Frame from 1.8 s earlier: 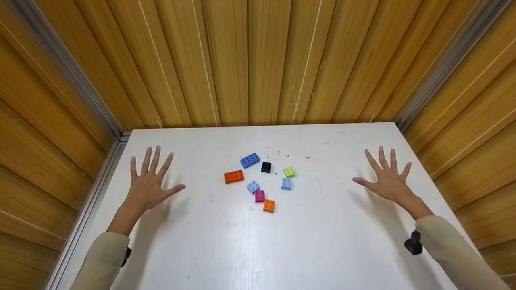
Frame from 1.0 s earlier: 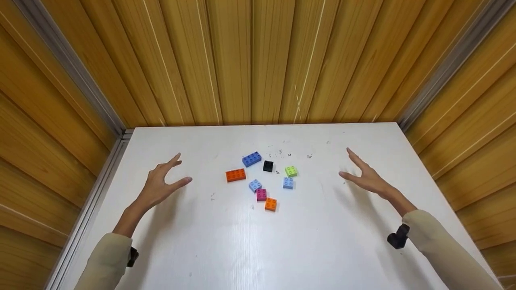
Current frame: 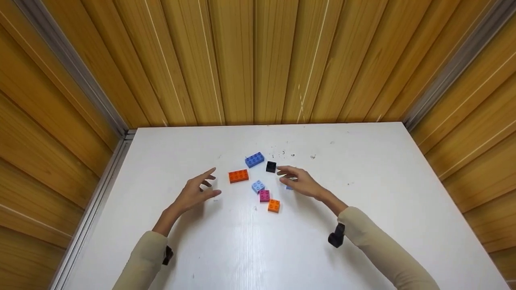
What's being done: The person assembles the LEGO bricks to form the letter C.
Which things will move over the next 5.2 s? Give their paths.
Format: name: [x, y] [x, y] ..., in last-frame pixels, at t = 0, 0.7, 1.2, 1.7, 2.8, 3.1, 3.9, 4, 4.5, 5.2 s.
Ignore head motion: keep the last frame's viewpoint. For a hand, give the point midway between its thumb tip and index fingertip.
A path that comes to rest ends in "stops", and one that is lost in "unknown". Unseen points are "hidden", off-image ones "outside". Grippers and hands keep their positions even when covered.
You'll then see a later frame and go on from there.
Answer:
long red-orange 2x4 brick: [239, 176] [239, 176] [239, 176] [249, 179] [269, 224] [269, 225] [269, 225] [269, 225] [269, 225] [271, 219]
small orange 2x2 brick: [274, 205] [274, 205] [274, 205] [274, 205] [274, 205] [274, 205] [274, 206] [275, 205] [280, 207] [286, 211]
left hand: [222, 182] [236, 178] [238, 180] [248, 183] [267, 226] [268, 228] [268, 228] [267, 228] [269, 227] [271, 222]
right hand: [283, 177] [253, 175] [252, 176] [261, 180] [281, 227] [281, 228] [276, 207] [275, 208] [281, 211] [287, 216]

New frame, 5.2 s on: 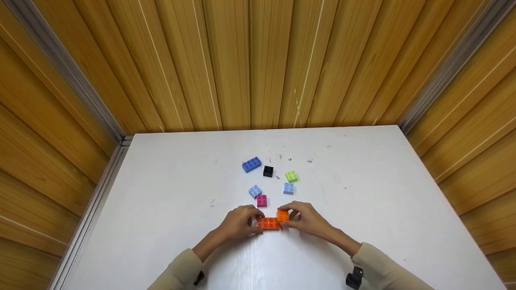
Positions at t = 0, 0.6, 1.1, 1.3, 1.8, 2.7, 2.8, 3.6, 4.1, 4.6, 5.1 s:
light blue 2x2 brick: [255, 192] [255, 192] [255, 192] [255, 192] [255, 192] [255, 191] [255, 191] [244, 204] [253, 217] stops
left hand: [268, 227] [268, 227] [268, 227] [269, 226] [269, 226] [261, 194] [261, 194] [250, 208] [261, 222] [264, 224] [264, 224]

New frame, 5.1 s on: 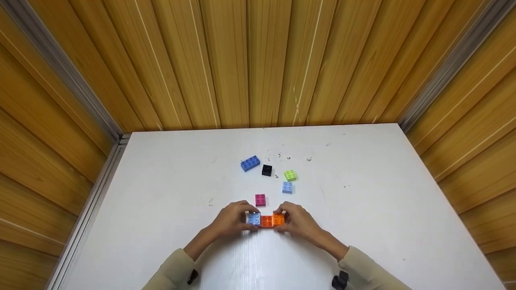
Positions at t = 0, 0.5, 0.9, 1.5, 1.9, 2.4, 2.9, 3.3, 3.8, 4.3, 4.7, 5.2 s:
magenta 2x2 brick: [260, 200] [260, 200] [260, 200] [260, 200] [260, 199] [259, 199] [254, 197] [251, 203] [253, 212] [254, 216] stops
left hand: [263, 224] [264, 224] [264, 224] [257, 199] [263, 201] [263, 203] [257, 201] [254, 206] [256, 215] [258, 219] stops

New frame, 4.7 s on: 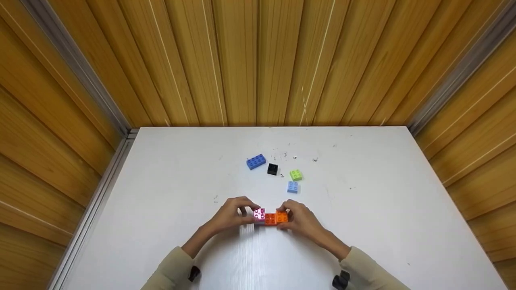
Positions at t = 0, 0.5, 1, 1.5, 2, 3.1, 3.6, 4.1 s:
black 2x2 brick: [272, 169] [272, 169] [272, 169] [272, 169] [273, 170] [262, 176] [262, 190] [257, 210]
left hand: [263, 218] [263, 218] [262, 209] [270, 177] [278, 174] [267, 180] [266, 194] [261, 213]

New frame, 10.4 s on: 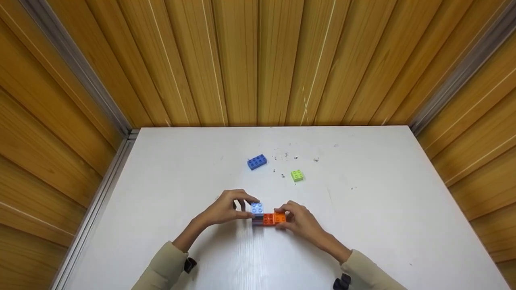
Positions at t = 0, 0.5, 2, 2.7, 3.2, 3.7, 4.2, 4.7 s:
long dark blue 2x4 brick: [257, 162] [257, 162] [257, 162] [257, 162] [257, 162] [256, 166] [262, 178] [268, 181]
right hand: [280, 222] [280, 223] [279, 222] [279, 211] [266, 164] [260, 167] [266, 180] [271, 183]

